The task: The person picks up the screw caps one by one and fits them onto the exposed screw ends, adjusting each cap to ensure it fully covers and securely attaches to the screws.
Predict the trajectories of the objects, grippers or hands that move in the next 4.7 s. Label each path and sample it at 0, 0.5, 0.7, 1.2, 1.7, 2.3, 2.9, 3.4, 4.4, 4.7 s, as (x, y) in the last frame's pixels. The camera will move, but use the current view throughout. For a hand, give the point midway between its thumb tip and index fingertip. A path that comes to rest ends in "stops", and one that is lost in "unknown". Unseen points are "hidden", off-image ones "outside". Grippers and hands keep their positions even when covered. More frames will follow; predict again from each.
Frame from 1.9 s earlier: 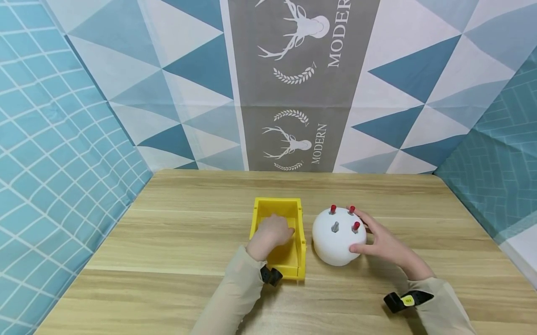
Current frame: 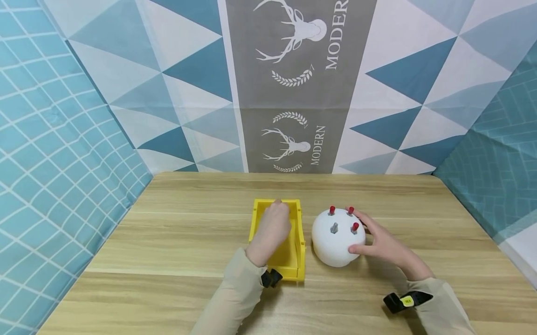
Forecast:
small red screw cap: hidden hidden hidden hidden (315, 215) (319, 215) (324, 217) (330, 218) (335, 221) (335, 222)
left hand: (279, 220) (293, 213) (296, 213) (306, 215) (312, 218) (318, 217) (325, 218) (331, 222) (336, 222) (337, 223)

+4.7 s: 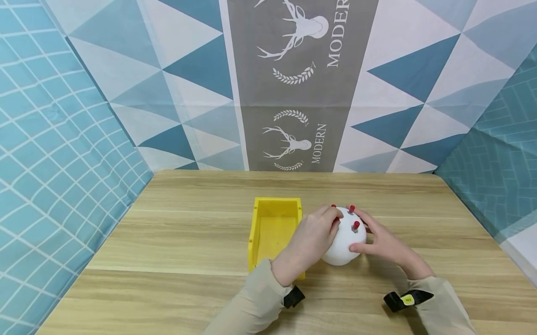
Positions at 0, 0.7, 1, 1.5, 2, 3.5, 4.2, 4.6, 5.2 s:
left hand: (338, 221) (339, 222) (339, 222) (338, 223) (339, 223) (338, 225) (338, 226) (338, 224) (327, 228)

